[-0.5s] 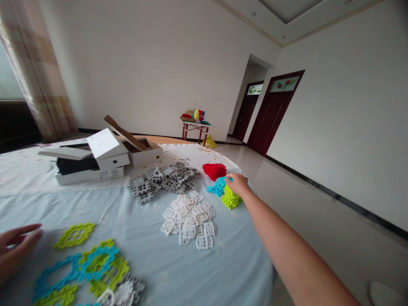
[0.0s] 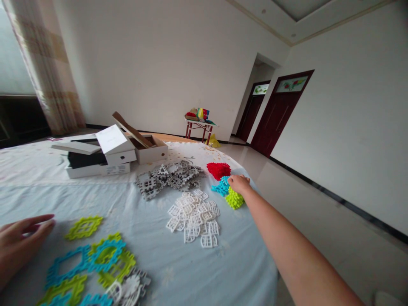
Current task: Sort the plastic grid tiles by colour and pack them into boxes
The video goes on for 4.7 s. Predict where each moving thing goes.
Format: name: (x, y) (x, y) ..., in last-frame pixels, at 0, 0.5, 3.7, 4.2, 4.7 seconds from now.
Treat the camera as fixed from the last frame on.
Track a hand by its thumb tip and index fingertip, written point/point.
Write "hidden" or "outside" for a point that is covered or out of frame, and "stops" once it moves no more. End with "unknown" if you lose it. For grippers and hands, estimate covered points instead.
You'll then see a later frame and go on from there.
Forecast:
green square frame tile: (84, 228) (84, 228) (178, 194) (237, 185) hidden
right hand: (231, 179)/(230, 183) (226, 179)/(224, 177) (176, 205)/(179, 188) (239, 185)/(241, 177) (194, 202)/(191, 193)

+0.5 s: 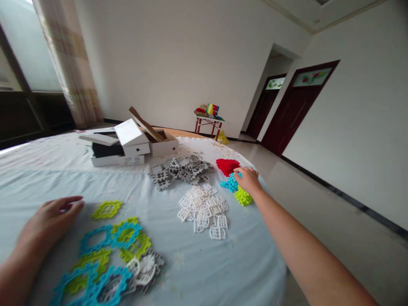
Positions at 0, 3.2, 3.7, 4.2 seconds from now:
green square frame tile: (107, 210) (189, 186) (247, 182) hidden
right hand: (235, 174)/(233, 172) (187, 196)/(190, 180) (248, 181)/(251, 173) (204, 194)/(201, 186)

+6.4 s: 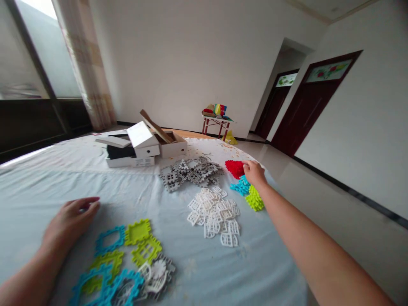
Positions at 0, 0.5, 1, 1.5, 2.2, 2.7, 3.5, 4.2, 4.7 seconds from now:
blue square frame tile: (111, 240) (111, 240) (127, 236) (145, 210) stops
green window grid tile: (147, 252) (147, 252) (147, 252) (156, 245) (162, 212) stops
blue round-hole tile: (124, 290) (124, 290) (124, 290) outside (139, 229) stops
blue arch frame tile: (91, 286) (91, 286) (91, 286) (88, 293) (103, 245) stops
green plastic tile: (105, 269) (105, 269) (105, 269) (98, 277) (108, 240) stops
white window grid piece: hidden hidden hidden hidden outside (146, 263) hidden hidden hidden
white arched window piece: (157, 275) (157, 275) (157, 275) (157, 275) (157, 275) (157, 275) (157, 275) (161, 231) (162, 211)
right hand: (246, 167)/(242, 163) (139, 230)/(135, 221) (131, 246)/(130, 238) outside/(95, 292) outside/(119, 280) (140, 270)/(140, 264) (234, 197)/(228, 194) stops

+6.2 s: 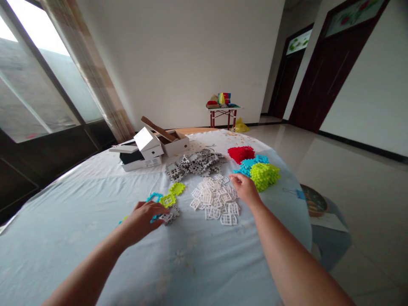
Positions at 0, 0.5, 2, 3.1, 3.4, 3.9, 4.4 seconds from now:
white arched window piece: (166, 218) (166, 216) (198, 185) hidden hidden hidden hidden
solid grey tile: (173, 212) (173, 212) hidden (168, 214) (164, 214) (162, 192) (176, 164)
left hand: (166, 219)/(170, 214) (166, 215)/(167, 217) (197, 189)/(198, 186) (165, 225)/(164, 225) (163, 221)/(163, 224) (151, 195)/(155, 197) (173, 158)/(174, 161)

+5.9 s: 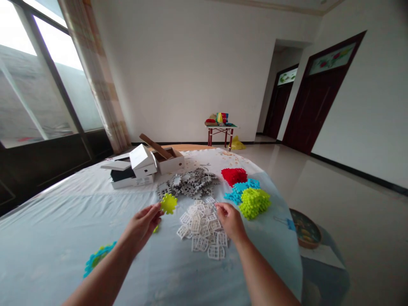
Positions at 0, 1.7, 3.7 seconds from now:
solid green tile: (168, 204) (263, 191) hidden
right hand: (219, 207)/(215, 205) (270, 198)/(266, 186) (188, 232)/(194, 205)

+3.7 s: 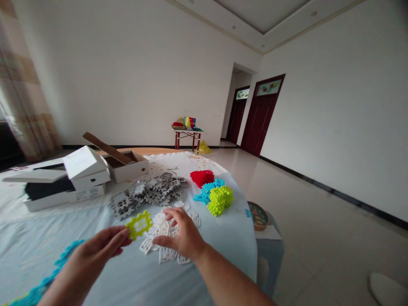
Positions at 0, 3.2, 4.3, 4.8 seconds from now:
right hand: (155, 244)/(163, 213) (183, 215)/(179, 211) (183, 215)/(179, 212) (182, 220)/(178, 219)

